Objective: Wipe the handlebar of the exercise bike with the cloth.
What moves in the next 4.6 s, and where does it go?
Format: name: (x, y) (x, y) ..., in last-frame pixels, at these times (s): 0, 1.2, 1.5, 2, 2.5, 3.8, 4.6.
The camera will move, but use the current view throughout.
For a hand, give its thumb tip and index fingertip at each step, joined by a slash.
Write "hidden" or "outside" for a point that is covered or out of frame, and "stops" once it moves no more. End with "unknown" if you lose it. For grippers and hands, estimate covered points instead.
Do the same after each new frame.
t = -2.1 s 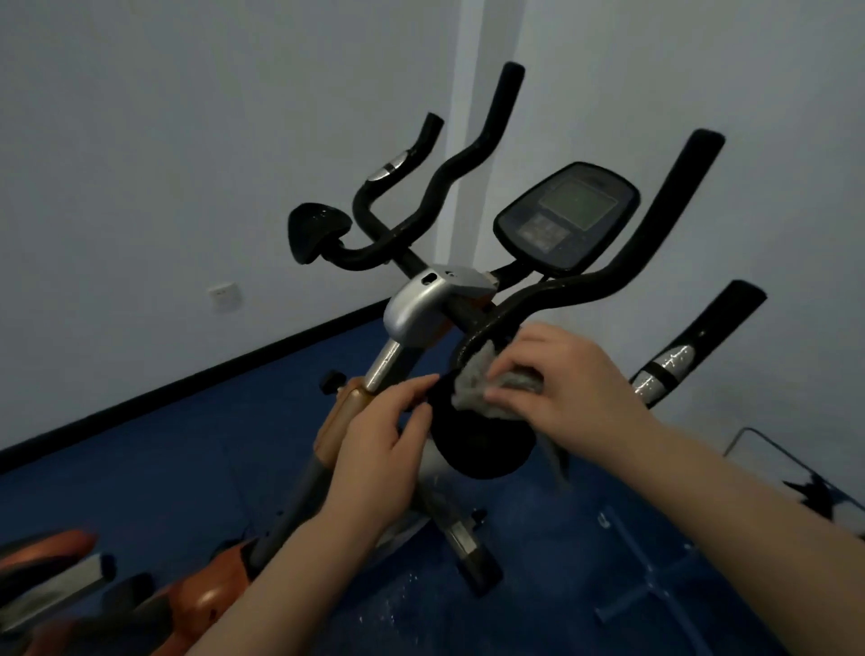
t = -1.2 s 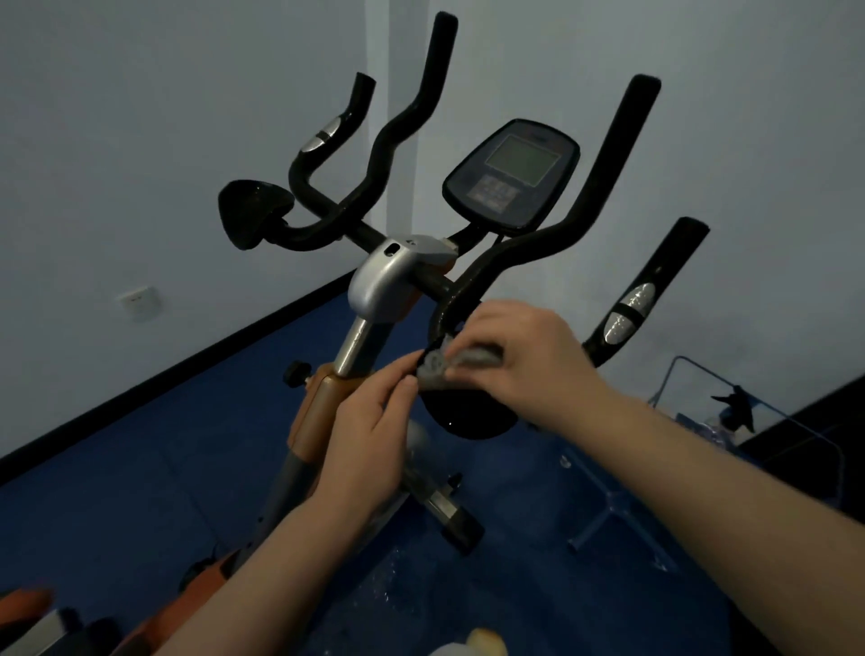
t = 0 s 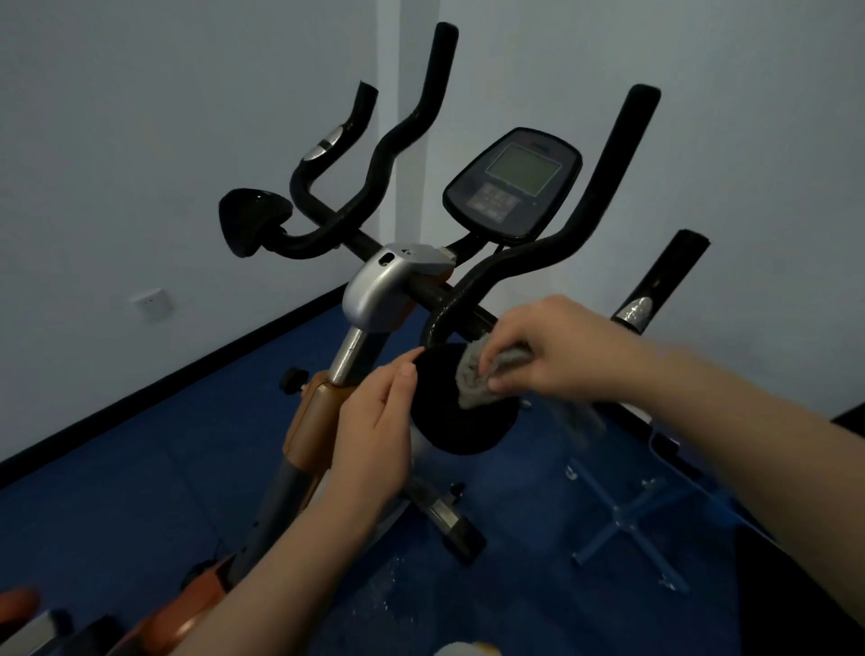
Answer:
gray cloth: (480, 373) (448, 425) (485, 407) (478, 386) (521, 343) (486, 327) (596, 324)
left hand: (409, 364)/(431, 344) (413, 370)/(430, 347) (405, 372)/(424, 347) (423, 373)/(431, 337) (467, 334)/(469, 311) (466, 346)/(478, 329) (530, 303)/(545, 291)
right hand: (483, 383)/(474, 369) (448, 426)/(424, 411) (487, 424)/(473, 414) (475, 389)/(465, 374) (523, 362)/(514, 344) (496, 342)/(485, 323) (625, 345)/(610, 318)

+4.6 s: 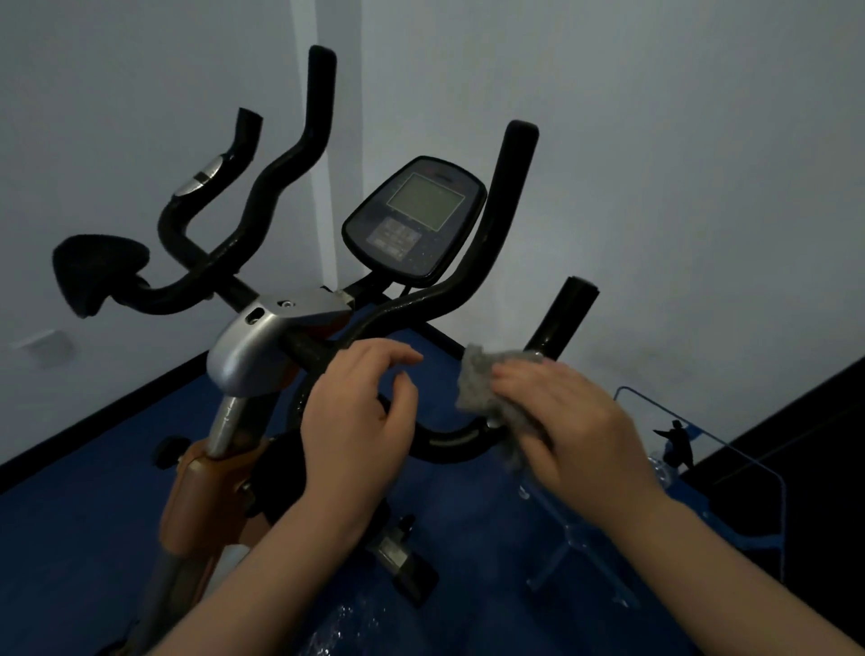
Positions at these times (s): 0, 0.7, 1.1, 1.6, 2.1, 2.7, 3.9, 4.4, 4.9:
gray cloth: (484, 387) (493, 379) (528, 303) (515, 347) (420, 469) (392, 449) (403, 415) (542, 367) (552, 311)
left hand: (401, 372)/(418, 358) (442, 364)/(456, 345) (456, 368)/(472, 353) (425, 355)/(443, 335) (319, 412)/(334, 390) (313, 414)/(325, 394) (367, 402)/(386, 378) (414, 380)/(431, 365) (400, 371)/(417, 358)
right hand: (515, 410)/(498, 380) (516, 385)/(502, 367) (556, 297)/(542, 285) (519, 378)/(512, 355) (400, 442)/(381, 402) (367, 417)/(360, 379) (428, 478)/(407, 407) (538, 326)/(534, 327) (592, 246)/(575, 276)

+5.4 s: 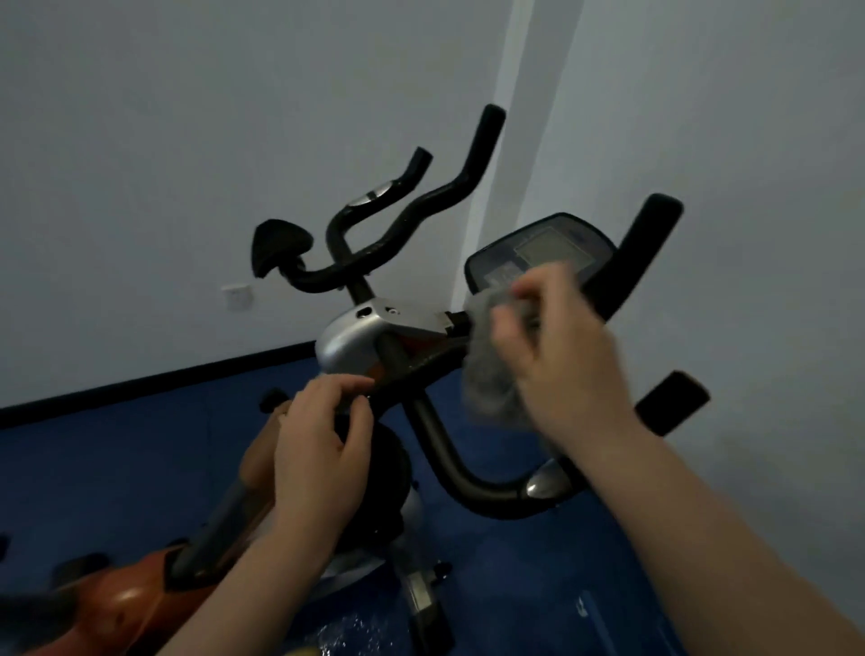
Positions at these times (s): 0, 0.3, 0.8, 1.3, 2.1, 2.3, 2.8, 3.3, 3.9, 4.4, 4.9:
gray cloth: (488, 361) (356, 369) (387, 377) (475, 371) (593, 360) (535, 314) (605, 316) (682, 296) (619, 295) (624, 221) (575, 309)
left hand: (364, 399)/(376, 384) (349, 401)/(355, 410) (346, 398)/(357, 396) (400, 351)/(409, 338) (477, 336)/(492, 325) (505, 338)/(524, 324) (534, 337)/(552, 320) (545, 341)/(561, 320) (538, 346)/(546, 328) (530, 339)/(535, 330) (483, 344)/(494, 326)
right hand: (496, 302)/(511, 291) (376, 412)/(345, 388) (395, 392)/(380, 382) (489, 341)/(476, 328) (612, 333)/(603, 313) (552, 339)/(537, 315) (620, 305)/(611, 281) (710, 221)/(709, 203) (679, 237)/(676, 245) (644, 187)/(644, 181) (578, 308)/(568, 299)

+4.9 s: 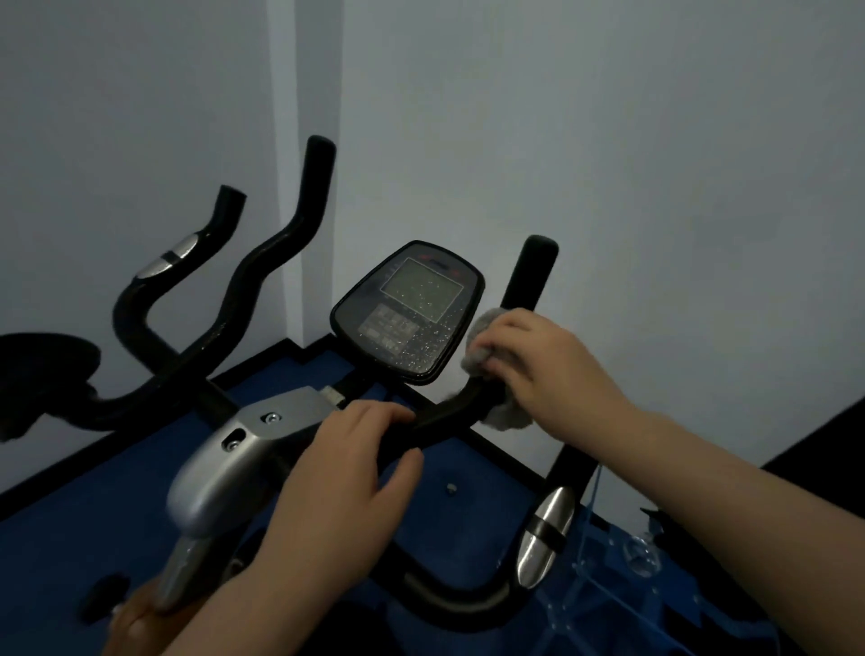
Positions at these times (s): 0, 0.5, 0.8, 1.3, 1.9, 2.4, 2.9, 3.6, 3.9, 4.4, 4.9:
gray cloth: (487, 360) (435, 385) (453, 396) (449, 401) (339, 460) (276, 551) (317, 481) (270, 462) (316, 479) (299, 458) (381, 571)
left hand: (424, 445)/(424, 416) (369, 483)/(372, 440) (367, 481)/(370, 441) (358, 482)/(364, 449) (293, 557)/(303, 533) (247, 569)/(261, 533) (282, 566)/(292, 539) (284, 575)/(291, 545) (289, 570)/(292, 541) (286, 566)/(292, 541) (224, 653)/(233, 601)
right hand: (490, 359)/(476, 351) (430, 415)/(427, 416) (416, 405)/(439, 391) (434, 410)/(444, 381) (349, 477)/(335, 451) (287, 566)/(259, 555) (288, 493)/(273, 478) (255, 460)/(269, 429) (286, 492)/(311, 468) (265, 430)/(288, 420) (352, 559)/(375, 537)

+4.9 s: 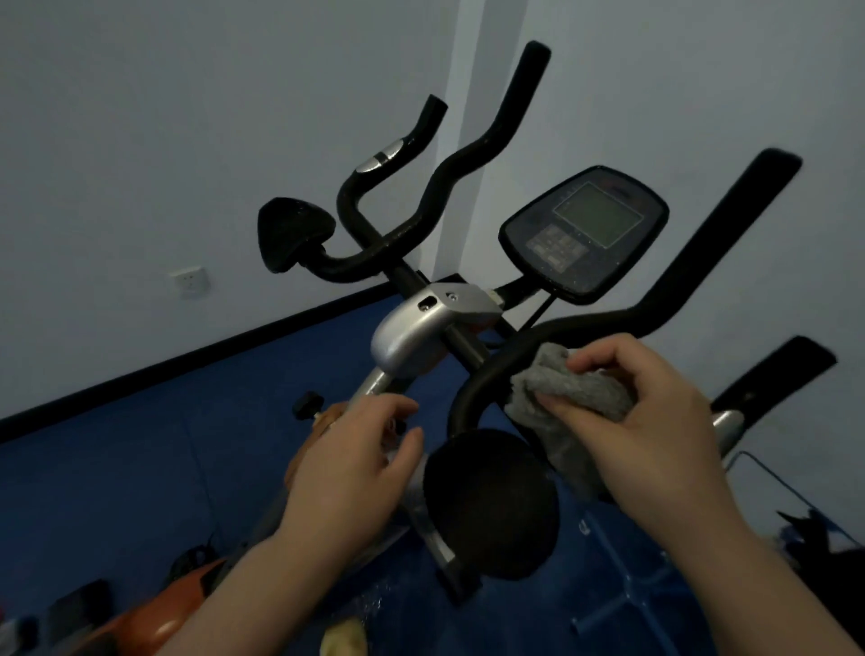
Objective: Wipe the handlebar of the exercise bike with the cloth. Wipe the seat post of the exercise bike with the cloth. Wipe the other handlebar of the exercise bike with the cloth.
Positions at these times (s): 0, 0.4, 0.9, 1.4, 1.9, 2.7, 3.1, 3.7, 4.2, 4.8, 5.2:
gray cloth: (562, 404) (611, 653) hidden hidden hidden hidden outside outside outside outside (40, 272)
left hand: (426, 433)/(427, 408) outside/(385, 633) unknown
right hand: (538, 391)/(563, 377) (562, 647)/(593, 624) unknown

